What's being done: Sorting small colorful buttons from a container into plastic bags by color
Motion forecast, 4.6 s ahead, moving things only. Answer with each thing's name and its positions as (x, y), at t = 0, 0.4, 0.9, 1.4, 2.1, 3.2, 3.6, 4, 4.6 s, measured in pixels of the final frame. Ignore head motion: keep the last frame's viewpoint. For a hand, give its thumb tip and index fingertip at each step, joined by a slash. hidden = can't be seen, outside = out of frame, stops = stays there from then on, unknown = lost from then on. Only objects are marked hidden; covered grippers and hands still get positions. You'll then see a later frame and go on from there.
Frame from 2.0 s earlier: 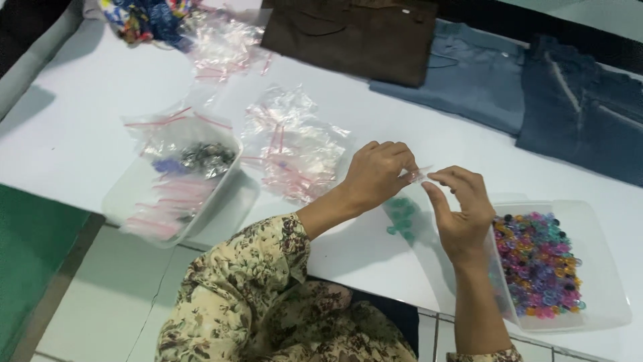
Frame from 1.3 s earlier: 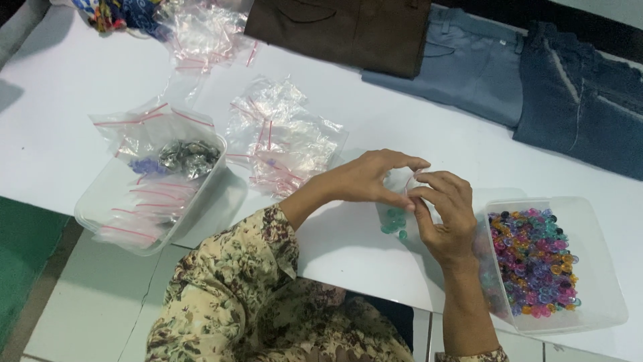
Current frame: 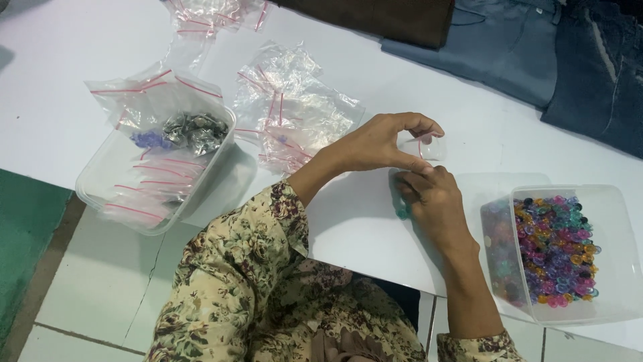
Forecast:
small clear zip bag with red seal: (424, 150) (423, 152) (423, 168) (423, 157) (423, 161) (421, 151) (420, 157) (422, 165) (416, 148)
translucent teal button: (407, 181) (444, 165) hidden hidden hidden hidden hidden hidden hidden
translucent teal button: hidden (417, 182) (417, 182) (417, 182) (437, 170) hidden hidden hidden hidden
translucent teal button: hidden hidden hidden (406, 196) (406, 196) (406, 195) (437, 172) hidden hidden
left hand: (431, 177)/(438, 136) (429, 177)/(437, 136) (431, 192)/(441, 155) (429, 180)/(437, 141) (428, 184)/(437, 144) (428, 176)/(435, 136) (427, 179)/(434, 142) (429, 190)/(439, 153) (423, 169)/(432, 133)
right hand: (402, 184)/(403, 180) (438, 167)/(446, 157) (439, 167)/(449, 157) (439, 173)/(445, 161) (436, 176)/(440, 168) (410, 197)/(406, 188) (436, 178)/(440, 168) (448, 168)/(456, 157) (422, 197)/(418, 187)

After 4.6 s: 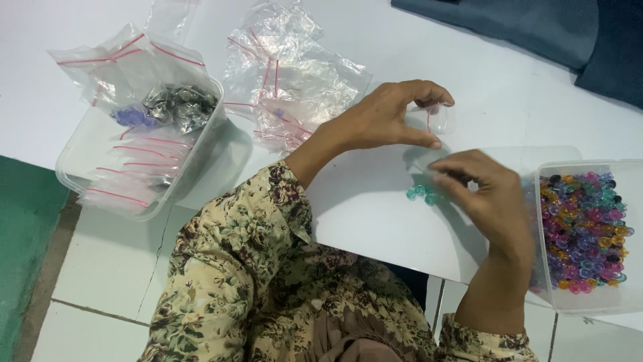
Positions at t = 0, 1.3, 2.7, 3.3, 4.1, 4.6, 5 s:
small clear zip bag with red seal: (430, 124) (435, 145) (438, 145) (448, 137) (449, 151) (443, 149) (454, 157)
translucent teal button: (411, 194) (411, 194) (466, 150) hidden hidden hidden hidden
left hand: (438, 148)/(449, 106) (443, 173)/(458, 130) (443, 172)/(459, 129) (461, 132)/(480, 133) (459, 142)/(461, 141) (455, 131)/(459, 131) (462, 145)/(459, 152)
right hand: (434, 179)/(431, 168) (463, 153)/(471, 140) (463, 154)/(473, 142) (505, 146)/(505, 139) (477, 143)/(470, 146) (462, 146)/(466, 149) (482, 139)/(486, 143)

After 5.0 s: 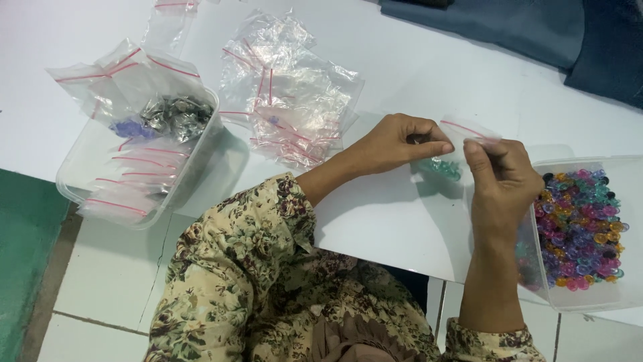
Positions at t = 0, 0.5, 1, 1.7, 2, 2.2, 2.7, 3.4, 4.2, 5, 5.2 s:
small clear zip bag with red seal: (444, 160) (427, 155) (338, 185) (130, 140) stops
translucent pink button: hidden hidden hidden hidden hidden hidden hidden hidden (525, 198) (437, 177) (419, 173)
left hand: (450, 148)/(448, 155) (444, 145)/(448, 138) (344, 169)/(357, 166) (112, 82)/(33, 31) (157, 88)/(109, 45) (278, 119)/(246, 74) (540, 209)/(551, 215) (553, 205)/(556, 209) (519, 196)/(522, 182) (504, 191)/(516, 179) (528, 188)/(533, 209)
right hand: (470, 142)/(474, 146) (465, 149)/(463, 142) (382, 166)/(373, 164) (176, 99)/(170, 63) (327, 192)/(318, 161) (452, 293)/(442, 270) (584, 244)/(572, 230) (594, 230)/(584, 220) (572, 213)/(574, 208) (547, 218)/(545, 211) (582, 235)/(566, 224)

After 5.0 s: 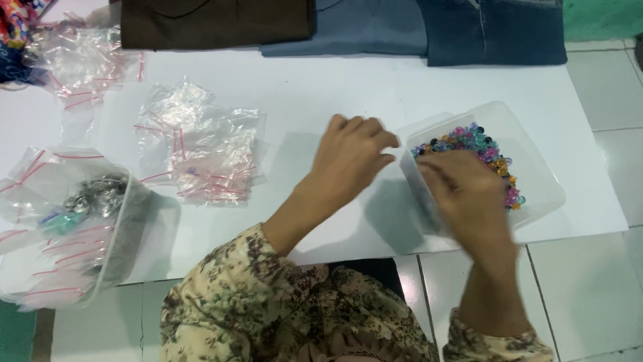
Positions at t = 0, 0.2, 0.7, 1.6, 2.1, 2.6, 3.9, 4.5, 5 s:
translucent pink button: (344, 167) (329, 168) stops
left hand: (388, 158)/(392, 146) (412, 150)/(421, 165) (426, 154)/(431, 161) (335, 178)/(339, 172) (432, 169)/(440, 173) (435, 167)/(438, 185) (342, 182)/(342, 176) (429, 177)/(439, 177) (438, 160)/(440, 180)
right hand: (418, 167)/(416, 163) (463, 173)/(452, 169) (448, 184)/(457, 178) (355, 180)/(353, 169) (467, 178)/(462, 165) (466, 182)/(460, 190) (358, 184)/(357, 175) (471, 184)/(465, 175) (495, 201)/(460, 180)

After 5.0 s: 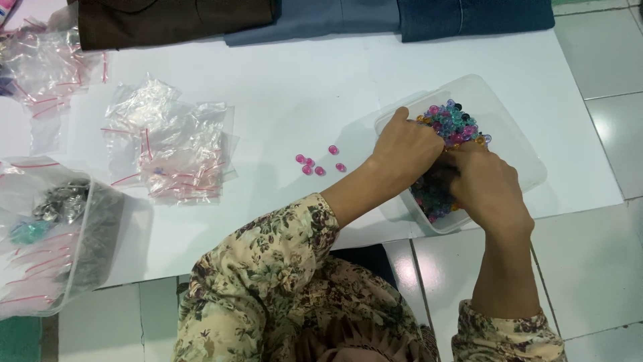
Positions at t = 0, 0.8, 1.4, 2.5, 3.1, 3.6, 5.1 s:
translucent pink button: hidden (390, 151) (322, 166) stops
translucent pink button: hidden (430, 155) (335, 162) (324, 153) stops
translucent pink button: hidden hidden hidden hidden hidden (336, 159) (316, 158)
translucent pink button: hidden hidden hidden hidden hidden (354, 168) (330, 158)
left hand: (414, 143)/(417, 163) (389, 144)/(384, 149) (320, 166)/(318, 159) (408, 154)/(414, 175) (409, 142)/(410, 159) (330, 163)/(326, 157) (166, 216)/(168, 212)
right hand: (471, 182)/(437, 162) (435, 164)/(435, 152) (335, 166)/(330, 160) (466, 164)/(456, 160) (451, 161)/(453, 156) (347, 170)/(351, 163) (171, 156)/(172, 152)

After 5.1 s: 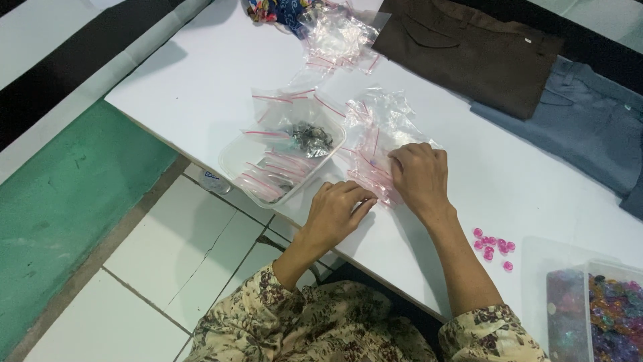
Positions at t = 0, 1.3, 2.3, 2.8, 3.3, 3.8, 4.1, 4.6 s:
small clear zip bag with red seal: (387, 169) (388, 172) (409, 172) (457, 192) (514, 194) (548, 194) (527, 200) (502, 211)
left hand: (374, 200)/(373, 197) (377, 205)/(380, 197) (376, 208)/(379, 201) (440, 177)/(447, 172) (512, 201)/(495, 172) (547, 192)/(547, 186) (519, 200)/(517, 192) (504, 235)/(520, 198)
right hand: (392, 158)/(391, 154) (400, 169)/(401, 167) (419, 173)/(415, 171) (467, 203)/(463, 199) (517, 214)/(514, 209) (549, 205)/(559, 198) (530, 204)/(541, 198) (511, 216)/(510, 221)

